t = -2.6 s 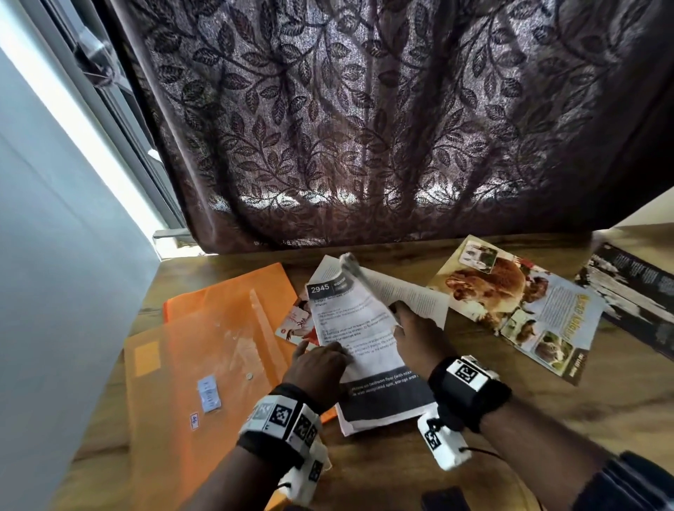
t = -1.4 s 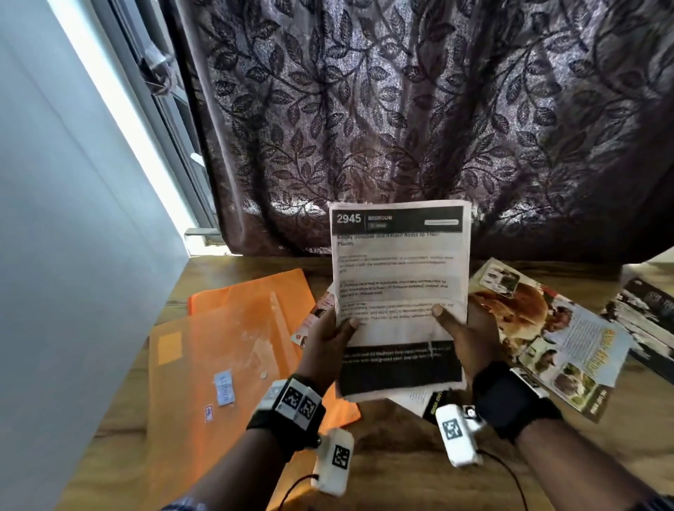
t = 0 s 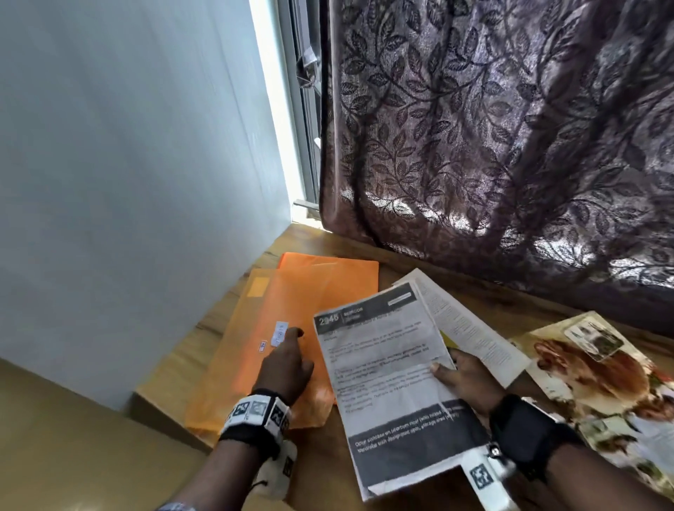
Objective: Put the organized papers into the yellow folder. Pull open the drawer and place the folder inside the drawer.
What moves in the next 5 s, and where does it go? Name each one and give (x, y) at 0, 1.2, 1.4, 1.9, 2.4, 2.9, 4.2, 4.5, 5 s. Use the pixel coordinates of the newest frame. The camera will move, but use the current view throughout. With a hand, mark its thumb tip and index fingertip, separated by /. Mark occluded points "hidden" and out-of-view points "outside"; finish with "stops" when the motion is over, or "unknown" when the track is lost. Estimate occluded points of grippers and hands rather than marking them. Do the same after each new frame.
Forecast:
stack of printed white papers: (395, 388) (364, 346) (361, 343) (345, 346) (324, 354) (303, 345) (296, 351) stops
translucent yellow-orange folder: (269, 348) (276, 358) (276, 359) (274, 354) (279, 353) (286, 350) (298, 365) (300, 359) (296, 366)
left hand: (309, 362)/(304, 333) (309, 389)/(333, 337) (317, 384)/(339, 339) (321, 379)/(321, 347) (333, 355)/(330, 327) (335, 350)/(325, 323) (300, 384)/(306, 354) (285, 397)/(285, 356) (242, 453)/(252, 404)
right hand: (429, 366)/(424, 360) (400, 341)/(392, 333) (394, 341)/(390, 333) (384, 348)/(384, 342) (370, 345)/(371, 363) (344, 347)/(346, 352) (353, 364)/(362, 351) (312, 403)/(342, 378) (284, 477)/(321, 448)

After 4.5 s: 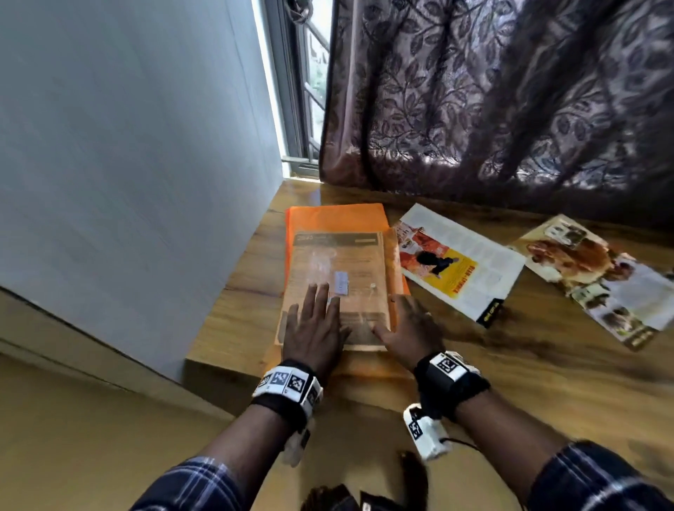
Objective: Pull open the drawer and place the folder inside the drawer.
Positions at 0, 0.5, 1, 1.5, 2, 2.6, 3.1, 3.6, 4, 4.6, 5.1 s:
stack of printed white papers: (337, 287) (337, 287) (337, 287) (337, 287) (337, 287) (337, 287) (337, 287) (337, 287) (337, 287) (340, 295) (361, 320)
translucent yellow-orange folder: (337, 298) (341, 301) (342, 300) (342, 300) (342, 300) (342, 300) (342, 300) (342, 300) (343, 301) (347, 299) (372, 328)
wooden desk drawer: hidden (383, 426) (383, 426) (358, 407) (367, 431) (368, 485) (362, 479) stops
left hand: (348, 323)/(335, 291) (329, 374)/(322, 335) (312, 449)/(304, 417) (246, 378)/(284, 374) (235, 420)/(276, 425) outside outside (310, 475)/(314, 486) (298, 371)/(292, 362) (304, 362)/(298, 355) (334, 390)/(333, 395)
right hand: (372, 324)/(390, 299) (373, 381)/(396, 353) (355, 454)/(361, 436) (435, 430)/(400, 412) (438, 477)/(394, 454) outside outside (402, 492)/(386, 498) (402, 397)/(412, 396) (408, 354)/(417, 350) (395, 371)/(400, 371)

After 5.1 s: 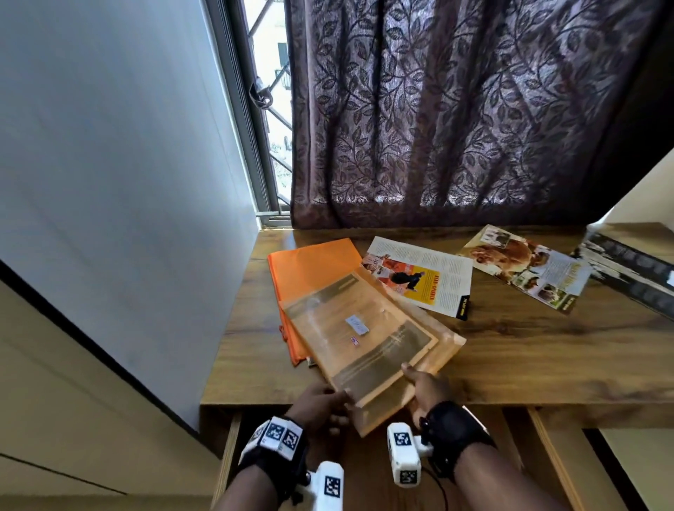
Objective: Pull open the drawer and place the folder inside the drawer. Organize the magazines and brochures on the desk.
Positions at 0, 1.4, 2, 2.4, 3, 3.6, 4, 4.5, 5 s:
stack of printed white papers: (356, 333) outside (375, 491) (367, 484) (363, 500) (356, 478) hidden hidden hidden
translucent yellow-orange folder: (365, 340) outside (377, 486) (369, 480) (367, 495) (360, 477) hidden hidden hidden
wooden desk drawer: (379, 469) (379, 469) (379, 469) (379, 469) (379, 469) (386, 496) (379, 459) (386, 417) (399, 410)
left hand: (348, 396)/(348, 400) outside (299, 503)/(300, 474) (299, 494)/(295, 467) outside/(323, 483) outside (358, 498)/(387, 420) (348, 408)/(374, 369) (385, 393)/(384, 359)
right hand: (395, 368)/(398, 369) outside/(486, 509) (455, 473)/(455, 465) (448, 473)/(451, 458) (439, 505)/(438, 497) outside (401, 496)/(393, 413) (408, 416)/(387, 367) (387, 378)/(384, 361)

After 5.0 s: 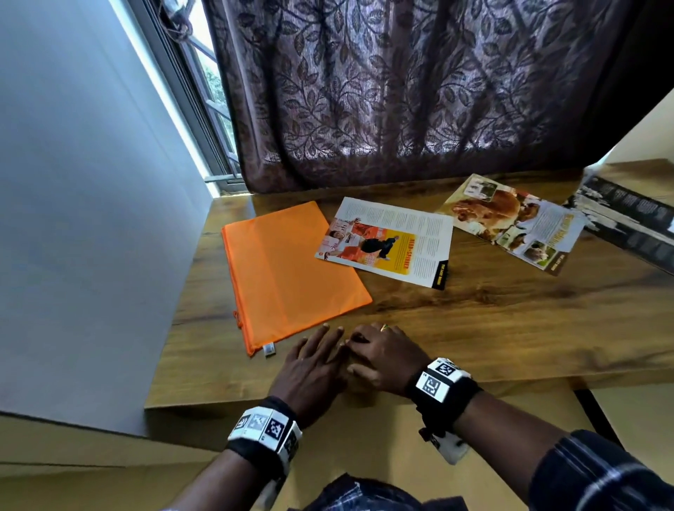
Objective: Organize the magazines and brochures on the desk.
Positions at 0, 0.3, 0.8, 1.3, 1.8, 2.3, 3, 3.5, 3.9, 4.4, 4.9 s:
white and yellow Head-Spinner magazine page: (388, 241) (388, 241) (386, 239) (387, 240) (387, 240) (372, 227) (379, 231) (407, 255) (414, 256) (429, 296) (438, 302)
left hand: (347, 383)/(348, 344) (347, 325)/(349, 310) (340, 264)/(320, 233) (341, 229)/(331, 240) (339, 229)/(335, 230) (324, 243)/(323, 231) (311, 215)/(301, 210) (377, 215)/(375, 211) (377, 230)/(379, 221) (392, 273)/(367, 241) (418, 276)/(394, 239)
right hand: (350, 367)/(348, 346) (356, 313)/(352, 308) (407, 284)/(411, 267) (413, 286)/(410, 266) (422, 278)/(412, 267) (435, 240)/(437, 233) (454, 209)/(451, 205) (457, 186)/(460, 174) (458, 214)/(454, 206) (470, 258)/(475, 253) (508, 245)/(506, 241)

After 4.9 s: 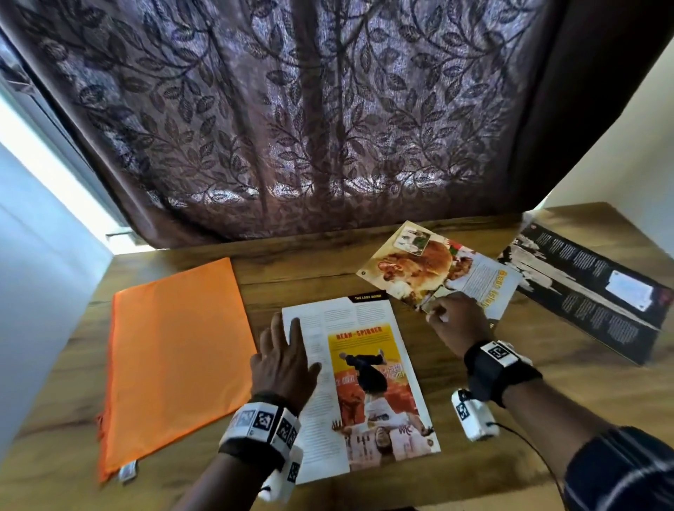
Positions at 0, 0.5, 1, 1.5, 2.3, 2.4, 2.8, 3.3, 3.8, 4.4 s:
white and yellow Head-Spinner magazine page: (356, 381) (350, 380) (342, 362) (342, 362) (342, 362) (342, 362) (342, 362) (342, 362) (341, 324) (340, 280)
Bear Island magazine page: (442, 276) (459, 299) (456, 315) (463, 316) (509, 266) (499, 263) (484, 248) (391, 335) (342, 380) (360, 376)
left hand: (322, 361)/(296, 316) (358, 367)/(338, 319) (456, 372)/(446, 329) (478, 366)/(451, 332) (489, 219)/(488, 206) (470, 219)/(474, 205) (450, 218)/(462, 208) (333, 325)/(328, 306) (281, 377)/(273, 348) (316, 349)/(303, 339)
right hand: (429, 317)/(429, 310) (436, 358)/(445, 328) (503, 325)/(513, 313) (522, 316)/(533, 305) (598, 228)/(614, 200) (601, 229)/(620, 208) (553, 246)/(557, 259) (440, 301)/(441, 305) (388, 340)/(391, 345) (403, 340)/(402, 325)

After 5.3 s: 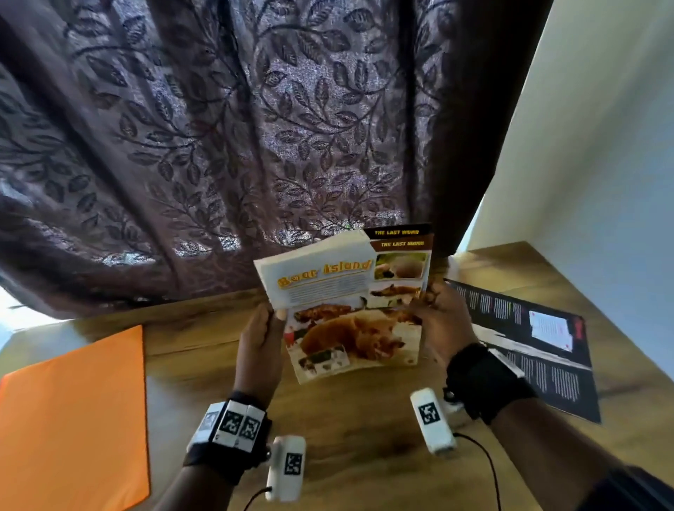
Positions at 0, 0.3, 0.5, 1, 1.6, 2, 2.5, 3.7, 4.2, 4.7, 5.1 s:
white and yellow Head-Spinner magazine page: (363, 236) (360, 295) (355, 310) hidden hidden hidden hidden hidden hidden hidden hidden
Bear Island magazine page: (345, 308) (353, 303) (346, 317) (341, 381) (347, 364) (347, 364) (347, 364) (347, 364) (347, 364) hidden hidden
black magazine page with tower picture: (527, 346) (527, 346) (527, 346) (527, 346) (511, 358) (505, 381) (499, 390) (386, 357) (344, 382) (344, 378) (339, 339)
left hand: (282, 312)/(287, 314) (309, 335)/(315, 322) (305, 336)/(307, 322) (296, 385)/(275, 372) (413, 369)/(394, 334) (472, 365)/(444, 331) (471, 332)/(459, 325) (332, 374)/(327, 325) (298, 413)/(293, 379) (298, 399)/(276, 369) (283, 332)/(297, 335)
right hand: (404, 302)/(401, 287) (403, 327)/(394, 303) (402, 336)/(399, 318) (394, 373)/(399, 368) (490, 395)/(482, 366) (539, 409)/(539, 373) (542, 424)/(540, 376) (432, 332)/(432, 338) (372, 353)/(380, 347) (373, 347)/(375, 343) (390, 323)/(383, 323)

